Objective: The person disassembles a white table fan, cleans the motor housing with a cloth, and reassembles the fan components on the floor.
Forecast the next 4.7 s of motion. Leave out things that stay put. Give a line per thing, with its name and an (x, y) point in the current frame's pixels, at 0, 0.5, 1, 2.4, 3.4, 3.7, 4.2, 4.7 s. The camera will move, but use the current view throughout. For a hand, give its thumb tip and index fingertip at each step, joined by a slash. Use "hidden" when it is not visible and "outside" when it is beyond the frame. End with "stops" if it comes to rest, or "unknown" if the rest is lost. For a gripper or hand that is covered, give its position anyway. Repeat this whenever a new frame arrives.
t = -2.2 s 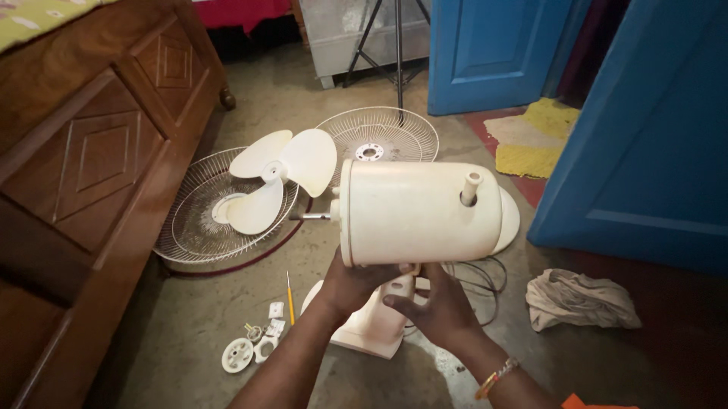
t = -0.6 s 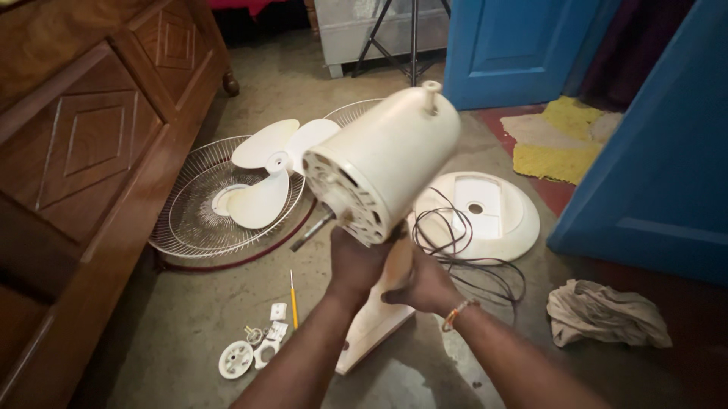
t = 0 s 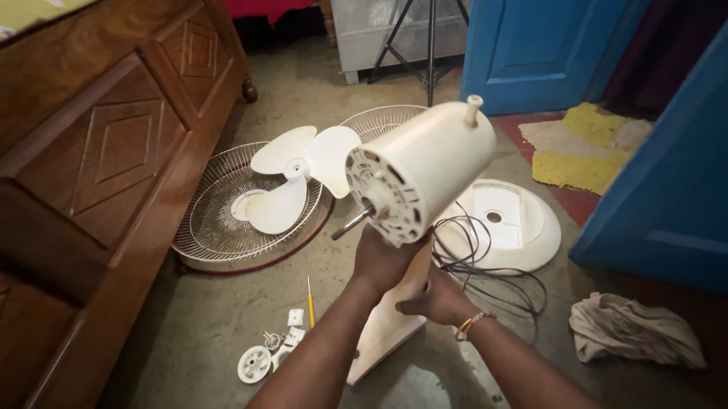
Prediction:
small white knob with metal screw: (272, 340) (272, 340) hidden hidden (449, 263) (455, 249) (441, 247) (443, 250)
left hand: (427, 237)/(415, 219) (427, 234)/(423, 220) (389, 266)/(381, 224) (356, 274)/(358, 269) (410, 253)/(406, 242) (396, 250)/(390, 234) (324, 289)/(317, 281) (279, 343)/(284, 335)
right hand: (399, 309)/(408, 260) (408, 303)/(423, 254) (407, 259)/(427, 226) (409, 264)/(438, 231) (442, 264)/(451, 258) (439, 260)/(446, 227) (406, 265)/(423, 240) (407, 266)/(425, 237)

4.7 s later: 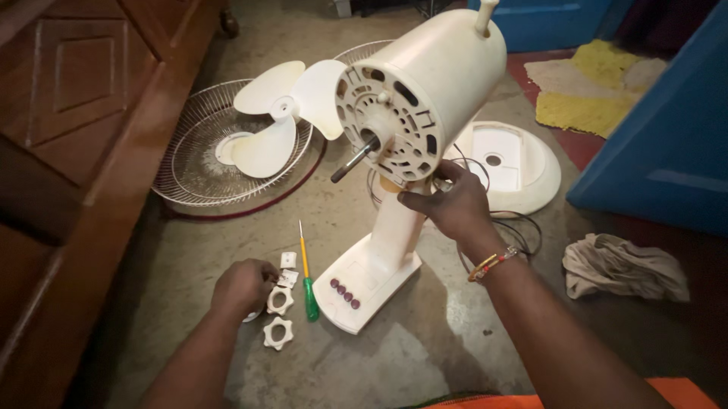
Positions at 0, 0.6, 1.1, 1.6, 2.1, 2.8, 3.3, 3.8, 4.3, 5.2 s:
white table fan body (motor housing and stand): (412, 148) (410, 141) (411, 149) (407, 148) (402, 144) (410, 155) (406, 152) (396, 144) (400, 140) (403, 142)
beige cleaning cloth: (622, 269) (622, 269) (622, 269) (622, 269) (622, 269) (622, 269) (622, 269) (622, 269) (622, 269) (569, 219)
small white knob with metal screw: (441, 184) (442, 185) (442, 187) (447, 189) (456, 191) (454, 197) (461, 196) (445, 247) (450, 257) (450, 257)
left hand: (271, 281)/(276, 274) (315, 209)/(312, 206) (387, 157)/(390, 155) (384, 149)/(390, 151) (383, 160)/(392, 152) (392, 177)/(399, 166) (376, 165)/(390, 155) (394, 164)/(387, 157) (395, 165)/(394, 152) (395, 160)/(389, 145)
right hand: (404, 199)/(423, 169) (403, 198)/(419, 169) (403, 198)/(423, 172) (437, 203)/(433, 170) (450, 204)/(456, 183) (445, 207)/(451, 189) (455, 199)/(457, 195) (442, 253)/(448, 242) (468, 249)/(478, 235) (586, 163)/(608, 166)

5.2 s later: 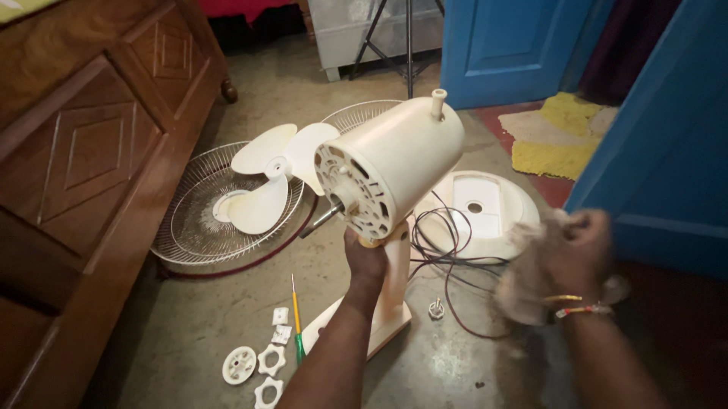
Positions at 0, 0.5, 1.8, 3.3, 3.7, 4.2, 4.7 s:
beige cleaning cloth: (540, 273) (453, 278) (444, 276) (446, 286) (467, 291) (455, 282) (462, 292)
right hand: (549, 221)/(569, 223) (416, 274)/(413, 237) (404, 263)/(413, 236) (421, 269)/(428, 244) (401, 270)/(415, 237) (407, 271)/(413, 239) (401, 282)/(420, 235)

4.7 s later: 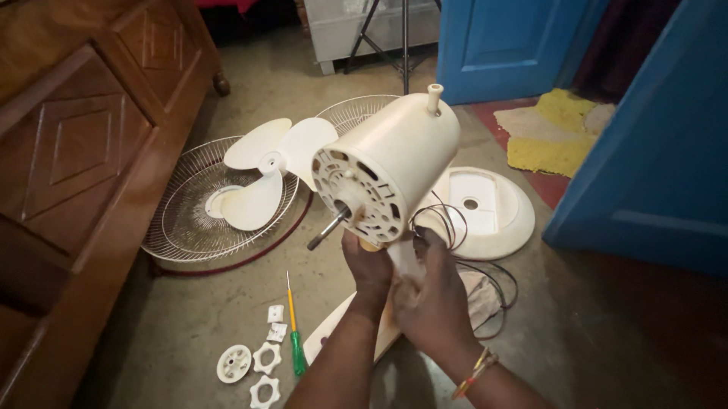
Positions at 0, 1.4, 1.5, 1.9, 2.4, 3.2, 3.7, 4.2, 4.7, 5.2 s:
beige cleaning cloth: (466, 290) (420, 280) (467, 284) (424, 288) (443, 291) (423, 293) (479, 260) (482, 305) (451, 311) (460, 307)
left hand: (371, 217)/(375, 205) (398, 228)/(385, 212) (388, 224)/(385, 211) (383, 222)/(387, 211) (380, 223)/(383, 211) (374, 223)/(384, 210) (386, 223)/(387, 211) (382, 223)/(386, 212) (376, 321)/(374, 320) (429, 334)/(429, 332)
right hand: (403, 280)/(422, 231) (425, 271)/(424, 236) (400, 288)/(423, 232) (428, 245)/(430, 222) (453, 243)/(448, 226) (417, 255)/(423, 236) (537, 202)/(532, 183) (406, 258)/(422, 233) (401, 261)/(409, 235) (410, 262)/(414, 237)

